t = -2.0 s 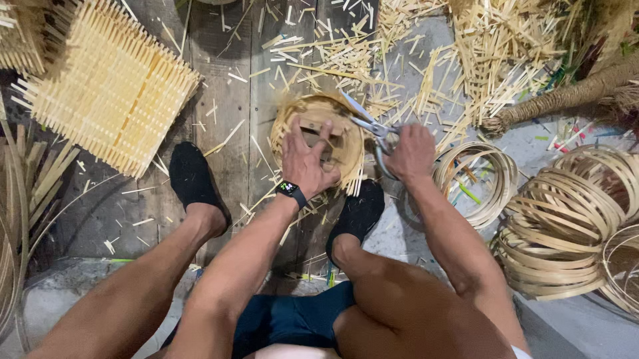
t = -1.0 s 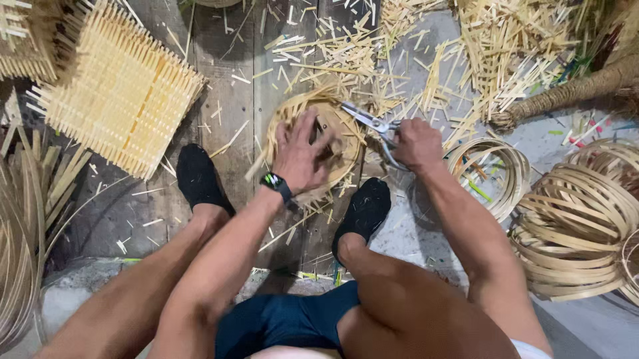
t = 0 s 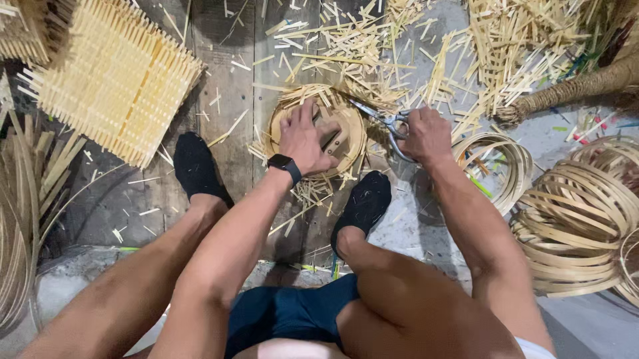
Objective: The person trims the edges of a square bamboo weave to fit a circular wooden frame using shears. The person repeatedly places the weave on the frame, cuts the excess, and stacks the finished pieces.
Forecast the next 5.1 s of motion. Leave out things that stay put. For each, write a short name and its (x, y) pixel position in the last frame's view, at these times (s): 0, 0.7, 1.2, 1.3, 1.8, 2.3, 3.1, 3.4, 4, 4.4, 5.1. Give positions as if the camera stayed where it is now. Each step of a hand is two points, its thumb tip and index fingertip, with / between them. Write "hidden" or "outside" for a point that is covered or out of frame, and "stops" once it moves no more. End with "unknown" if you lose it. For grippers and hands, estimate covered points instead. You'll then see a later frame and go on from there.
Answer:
large metal shears: (385, 119) (376, 113) (388, 112) (389, 112) (383, 113) (382, 119) (402, 109) (436, 90) stops
round wooden mold with handle block: (318, 135) (319, 129) (319, 127) (319, 129) (310, 123) (316, 130) (316, 134) (318, 139) (325, 146) (322, 143) (330, 129)
round woven bamboo tray: (318, 135) (319, 129) (320, 127) (319, 129) (310, 123) (316, 130) (317, 134) (319, 136) (326, 143) (323, 142) (330, 129)
left hand: (333, 165)/(337, 128) (338, 157)/(305, 101) (316, 167)/(336, 105) (313, 165)/(338, 106) (336, 145)/(320, 105) (324, 168)/(337, 128) (316, 175)/(334, 153) (316, 95)/(306, 85) (338, 102)/(329, 96) (287, 123)/(282, 123) (291, 149)/(295, 143)
right hand: (396, 131)/(410, 118) (385, 131)/(402, 116) (401, 124)/(409, 115) (404, 124)/(414, 116) (387, 128)/(411, 116) (395, 127)/(411, 117) (398, 124)/(410, 117) (408, 127)/(423, 114) (365, 132)/(369, 132) (365, 150)/(367, 151) (366, 154)/(359, 158)

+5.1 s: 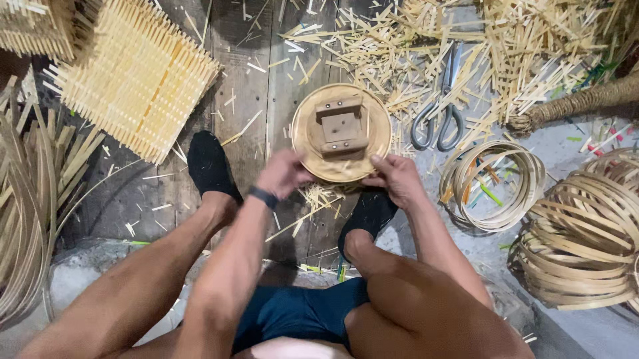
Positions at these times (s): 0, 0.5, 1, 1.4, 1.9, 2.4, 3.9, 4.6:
round wooden mold with handle block: (340, 132) (336, 127) (358, 121) (357, 113) (387, 136) (356, 129) (337, 124) (337, 124)
round woven bamboo tray: (340, 132) (336, 127) (353, 110) (352, 105) (291, 98) (274, 92) outside outside
left hand: (300, 151)/(305, 145) (310, 156)/(313, 151) (342, 120)/(340, 102) (335, 98)/(334, 88) (234, 64)/(248, 92) (197, 54)/(217, 69) outside outside
right hand: (375, 157)/(369, 161) (367, 151)/(363, 160) (349, 140)/(353, 124) (346, 131)/(355, 114) (408, 155)/(393, 143) (415, 147)/(398, 124) (369, 178)/(370, 176) (366, 175)/(368, 171)

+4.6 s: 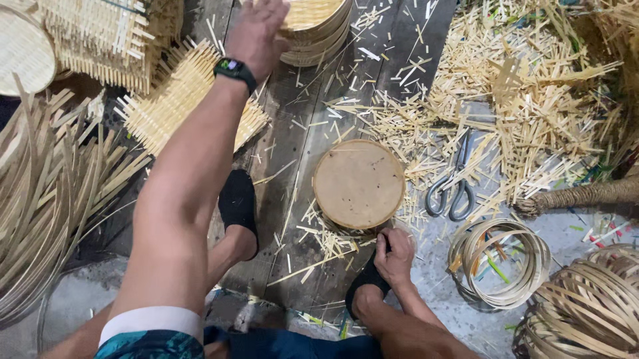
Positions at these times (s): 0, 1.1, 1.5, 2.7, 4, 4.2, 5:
woven bamboo mat: (192, 108) (347, 140) (366, 186) stops
thin bamboo hoop: hidden hidden hidden (574, 306) (375, 197) (363, 191) (364, 187)
left hand: (288, 40)/(285, 4) (324, 219)/(342, 202) (323, 191)/(307, 164) (326, 168)/(312, 149) (317, 153)/(321, 168) (313, 161)/(315, 166) (318, 173)/(313, 168)
right hand: (381, 237)/(383, 233) (412, 217)/(404, 210) (401, 204)/(403, 197) (537, 297)/(547, 299) (453, 204)/(444, 198) (422, 202)/(425, 196) (410, 203)/(415, 197)

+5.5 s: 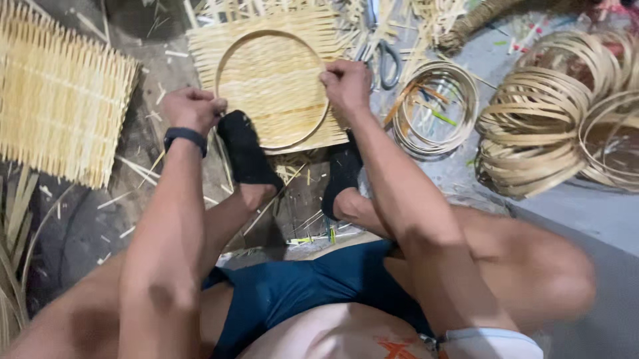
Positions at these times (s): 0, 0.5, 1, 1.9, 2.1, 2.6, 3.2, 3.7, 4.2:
large metal shears: (374, 38) (374, 38) (374, 38) (374, 38) (374, 38) (374, 38) (372, 46) (373, 80) (363, 98)
round wooden mold with handle block: hidden hidden hidden hidden hidden hidden (278, 94) (285, 85) (284, 83)
woven bamboo mat: (270, 82) (270, 82) (279, 80) (278, 102) (275, 103) (269, 103) (272, 100) (271, 92) (272, 89)
thin bamboo hoop: (273, 91) (274, 89) (286, 86) (280, 94) (275, 95) (270, 100) (278, 94) (285, 85) (284, 83)
left hand: (224, 103)/(214, 101) (226, 102)/(218, 101) (265, 31)/(263, 24) (257, 37)/(260, 36) (255, 37)/(255, 43) (267, 67)/(256, 51) (263, 129)/(252, 104) (298, 112)/(284, 55) (293, 114)/(284, 56)
right hand: (324, 74)/(326, 67) (328, 72)/(331, 69) (265, 144)/(261, 95) (281, 47)/(276, 35) (283, 40)/(281, 40) (376, 31)/(386, 43) (364, 88)/(381, 74) (350, 99)/(357, 105) (356, 118)/(365, 115)

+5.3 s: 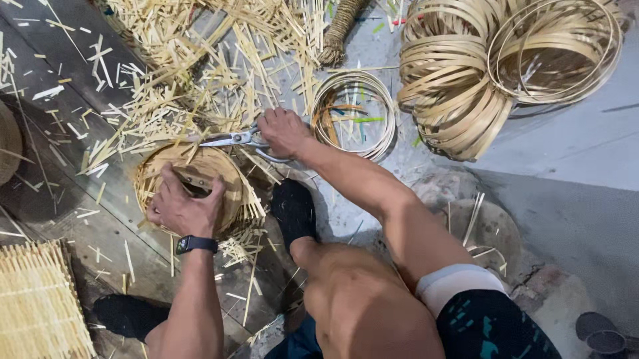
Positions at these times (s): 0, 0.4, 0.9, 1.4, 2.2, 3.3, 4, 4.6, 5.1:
large metal shears: (243, 138) (242, 136) (226, 137) (222, 137) (210, 144) (218, 147) (217, 154) (217, 151) (237, 113)
round wooden mold with handle block: (192, 187) (200, 187) (198, 182) (201, 186) (194, 192) (181, 204) (186, 203) (181, 204) (190, 202)
woven bamboo mat: (192, 187) (200, 187) (198, 182) (201, 186) (194, 192) (181, 204) (186, 203) (181, 204) (190, 202)
thin bamboo hoop: (192, 187) (200, 187) (198, 182) (201, 186) (194, 192) (181, 204) (186, 203) (181, 204) (190, 202)
left hand: (221, 183)/(172, 164) (231, 195)/(190, 161) (225, 191)/(162, 177) (226, 204)/(170, 169) (230, 208)/(166, 178) (211, 198)/(133, 202) (218, 223)/(167, 180) (217, 211)/(172, 182) (218, 211)/(184, 183)
right hand: (269, 138)/(266, 125) (271, 140)/(272, 124) (257, 144)/(257, 120) (260, 135)/(259, 117) (253, 137)/(249, 117) (254, 135)/(255, 124) (256, 145)/(255, 127) (256, 141)/(257, 124) (269, 125)/(275, 105)

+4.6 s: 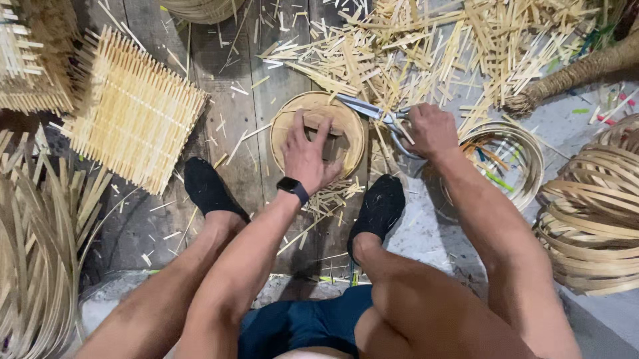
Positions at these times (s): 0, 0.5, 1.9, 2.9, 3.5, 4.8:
large metal shears: (385, 118) (419, 97) stops
round wooden mold with handle block: (318, 137) (321, 139) (333, 152) (337, 151) (395, 146) (413, 149)
woven bamboo mat: (318, 137) (321, 139) (333, 152) (327, 144) (299, 141) outside
thin bamboo hoop: (318, 137) (321, 139) (333, 152) (327, 144) (299, 141) outside
left hand: (337, 162)/(328, 114) (334, 163)/(328, 121) (292, 140)/(286, 137) (314, 174)/(302, 147) (254, 113)/(259, 139) outside
right hand: (402, 129)/(415, 116) (417, 123)/(436, 111) (374, 151)/(375, 154) (331, 176)/(367, 128) (420, 167)/(413, 131) (433, 165)/(447, 137)

